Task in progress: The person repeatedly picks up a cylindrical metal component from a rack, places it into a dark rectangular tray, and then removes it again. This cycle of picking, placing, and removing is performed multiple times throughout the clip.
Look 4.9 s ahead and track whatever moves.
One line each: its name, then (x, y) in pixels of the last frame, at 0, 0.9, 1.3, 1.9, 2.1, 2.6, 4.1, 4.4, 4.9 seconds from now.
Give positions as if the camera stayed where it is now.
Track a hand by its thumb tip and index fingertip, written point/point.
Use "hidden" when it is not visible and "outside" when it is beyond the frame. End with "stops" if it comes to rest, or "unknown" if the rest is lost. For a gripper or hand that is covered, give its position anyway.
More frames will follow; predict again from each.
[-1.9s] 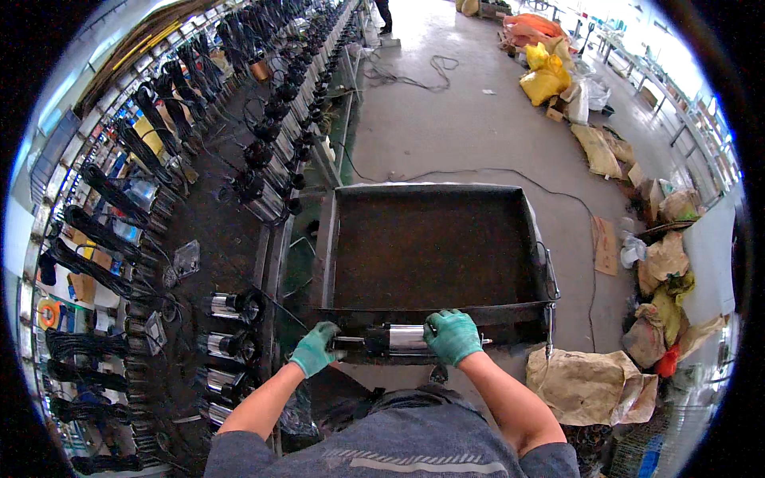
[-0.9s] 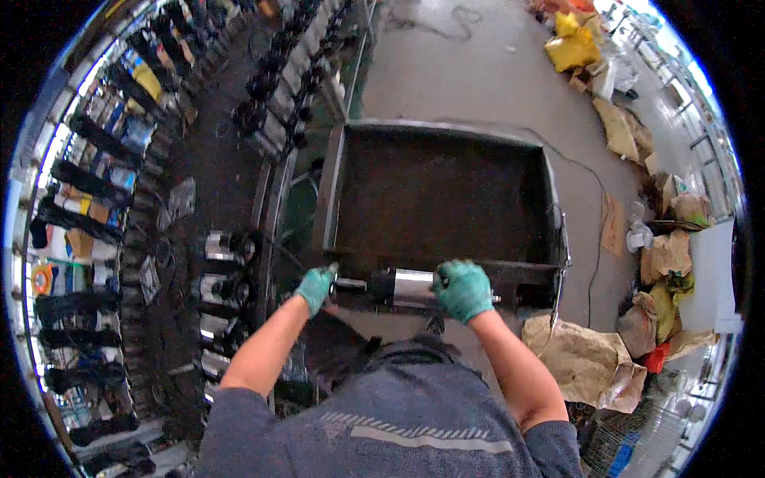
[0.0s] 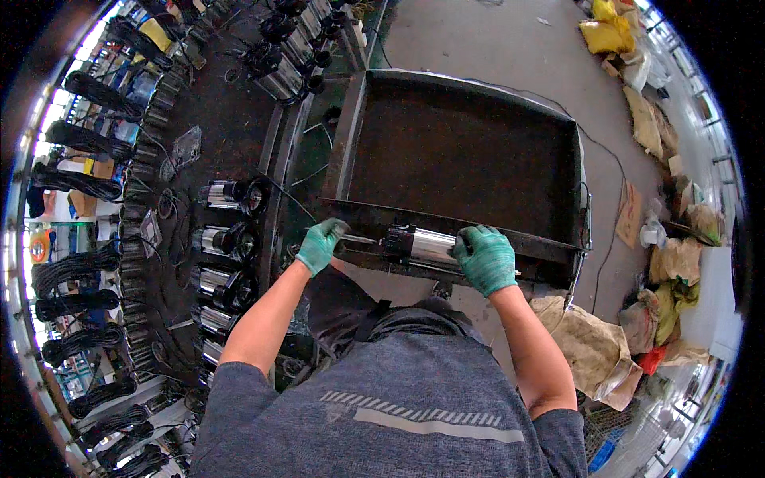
steel and black cylindrical pump with cable: (430, 247) (430, 247) (439, 251) (435, 248) (434, 248) (438, 248) (441, 249) (437, 250) (505, 270)
T-handle socket wrench: (354, 239) (323, 204) stops
metal socket hand tool: hidden hidden hidden (493, 265) (494, 266) (498, 267) (498, 265) (556, 257) hidden
left hand: (344, 227)/(347, 220) (289, 199)/(298, 204) (381, 230)/(383, 223) (408, 233)/(402, 229) (406, 234)/(400, 229) (408, 231)/(401, 230) (416, 231)/(401, 236) (386, 226)/(387, 234) (298, 202)/(316, 238)
right hand: (459, 241)/(464, 239) (460, 242)/(465, 238) (518, 228)/(522, 223) (501, 271)/(503, 267) (488, 269)/(492, 276) (504, 265)/(493, 255) (507, 265)/(502, 254) (563, 267)/(564, 261) (566, 277)/(572, 273)

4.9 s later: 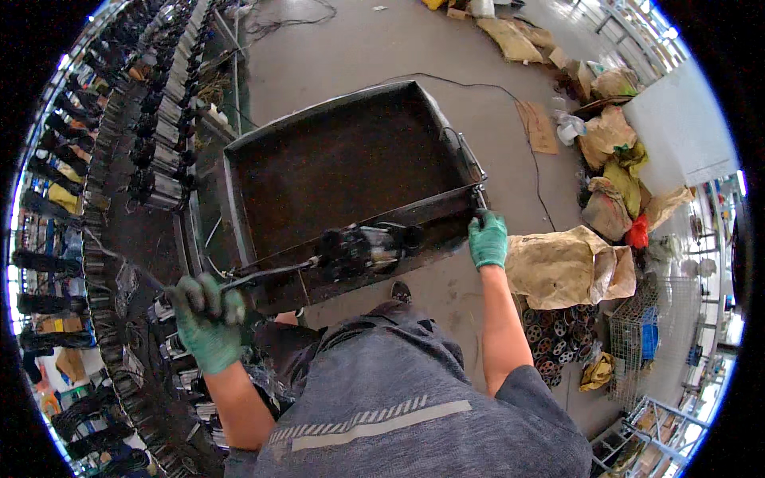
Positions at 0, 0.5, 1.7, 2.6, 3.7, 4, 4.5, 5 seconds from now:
steel and black cylindrical pump with cable: (362, 252) (388, 242) (329, 268) (386, 242) (172, 258) (156, 265) stops
left hand: (172, 287)/(198, 305) (223, 265)/(254, 285) (187, 295)/(207, 306) (213, 266)/(243, 287) (91, 292)/(102, 286) (98, 287)/(110, 287) (134, 281)/(137, 281) (265, 238)/(262, 250)
right hand: (475, 219)/(480, 211) (428, 238)/(428, 232) (374, 248)/(382, 233) (425, 233)/(426, 226) (207, 230)/(211, 227) (167, 250)/(171, 244) (218, 239)/(218, 237) (416, 182)/(420, 184)

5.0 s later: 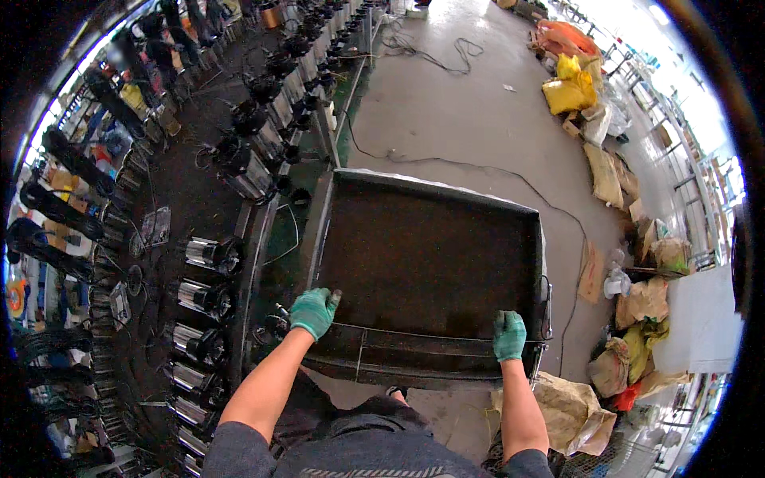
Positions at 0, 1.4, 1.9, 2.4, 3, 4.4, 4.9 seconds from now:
steel and black cylindrical pump with cable: (245, 171) (245, 171) (245, 171) (245, 171) (245, 171) (243, 184) (331, 153)
dark rectangular metal tray cart: (428, 275) (428, 203) (429, 174) (429, 170) (430, 171) (433, 176) (437, 169)
left hand: (341, 293)/(328, 300) (348, 185)/(334, 199) (357, 147)/(344, 158) (360, 140)/(347, 151) (357, 144)/(345, 154) (197, 159)/(214, 158) (264, 114)/(284, 136)
right hand: (500, 315)/(501, 318) (500, 214)/(502, 227) (501, 173)/(503, 182) (500, 166)/(502, 175) (497, 169)/(501, 179) (504, 178)/(506, 187) (419, 192)/(412, 180)

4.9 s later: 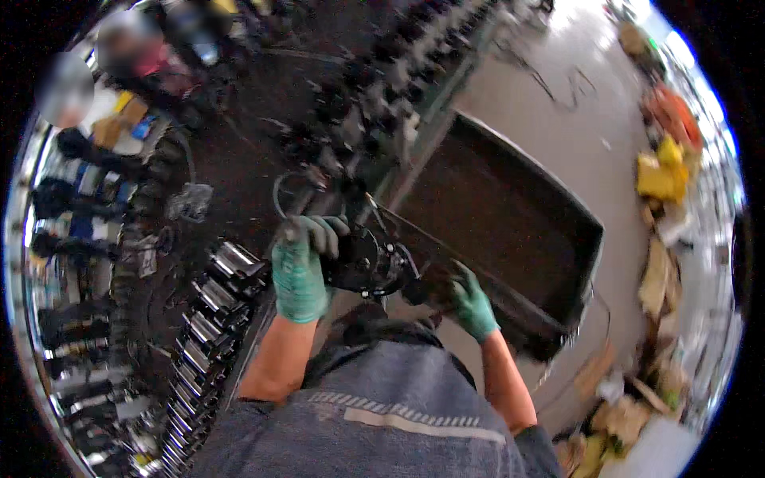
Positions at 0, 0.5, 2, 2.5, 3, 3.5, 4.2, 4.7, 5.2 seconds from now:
steel and black cylindrical pump with cable: (368, 261) (449, 289) (430, 276) (431, 275) (430, 276) (428, 274) (424, 271) stops
metal socket hand tool: hidden hidden (542, 336) (485, 318) (480, 313) stops
left hand: (292, 222)/(315, 247) (388, 243)/(393, 258) (410, 278)/(397, 252) (411, 279)/(395, 250) (410, 278)/(395, 250) (407, 278)/(394, 252) stops
right hand: (456, 286)/(456, 266) (487, 306)/(493, 295) (537, 347)/(536, 344) (491, 320)/(490, 314) (493, 309)/(489, 312) (493, 309)/(481, 321) (488, 321)/(490, 309) (481, 324)/(486, 311) (482, 322)/(489, 309)

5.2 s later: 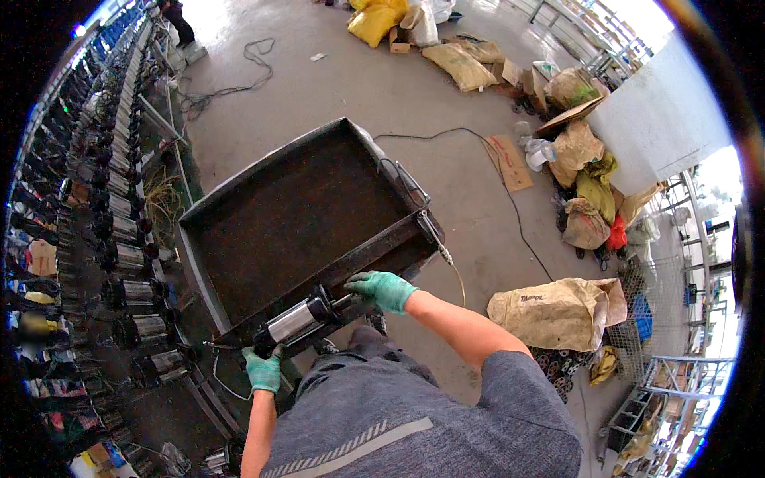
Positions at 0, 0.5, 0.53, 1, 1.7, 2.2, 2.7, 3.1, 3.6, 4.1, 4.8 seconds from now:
steel and black cylindrical pump with cable: (293, 323) (294, 322) (294, 322) (293, 319) (291, 323) (292, 323) (295, 324) (295, 321) (297, 319) (303, 316) (311, 311)
pneumatic ratchet with air hose: (436, 239) (436, 239) (436, 239) (436, 239) (424, 222) (396, 290) (382, 302) (382, 301) (432, 218) (429, 228) (424, 247)
left hand: (280, 347)/(258, 342) (280, 346)/(257, 342) (281, 345)/(256, 342) (282, 346)/(259, 342) (277, 349)/(256, 346) (280, 347)/(255, 345) (282, 347)/(255, 346) (282, 347)/(255, 345) (285, 345)/(257, 341) (286, 343)/(259, 342) (217, 344)/(219, 327)
right hand: (355, 300)/(347, 286) (361, 297)/(352, 281) (363, 296)/(354, 282) (362, 301)/(358, 291) (416, 233)/(435, 220) (373, 266)/(372, 268) (366, 273)/(363, 280) (366, 273)/(362, 280) (433, 218)/(436, 216) (385, 222)/(393, 215) (321, 276)/(326, 272)

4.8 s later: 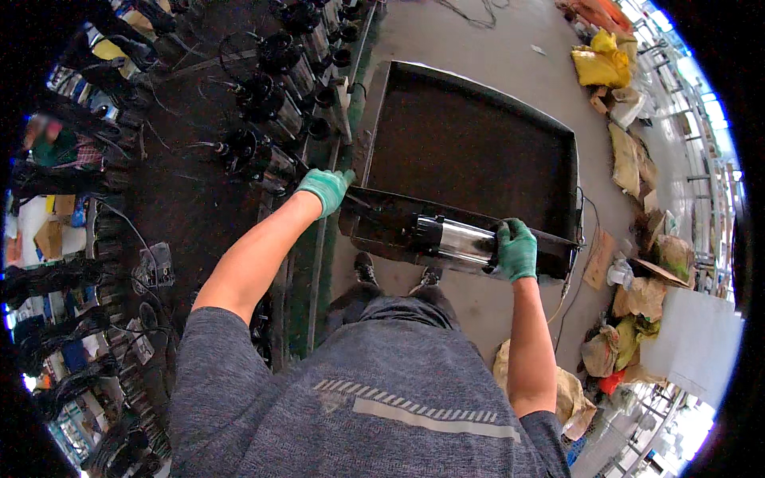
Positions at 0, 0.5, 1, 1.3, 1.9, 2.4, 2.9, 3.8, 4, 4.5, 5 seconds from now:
T-handle socket wrench: (355, 200) (361, 207) (387, 223) (389, 225) (393, 226) (393, 225) (391, 226) stops
left hand: (332, 191)/(346, 177) (348, 200)/(350, 197) (373, 214)/(377, 223) (373, 213)/(379, 223) (380, 228)/(388, 220) (385, 228)/(385, 213) (379, 221)/(388, 215) (374, 225)/(371, 209) (380, 224)/(371, 210) (377, 230)/(377, 217) (375, 229)/(367, 215)

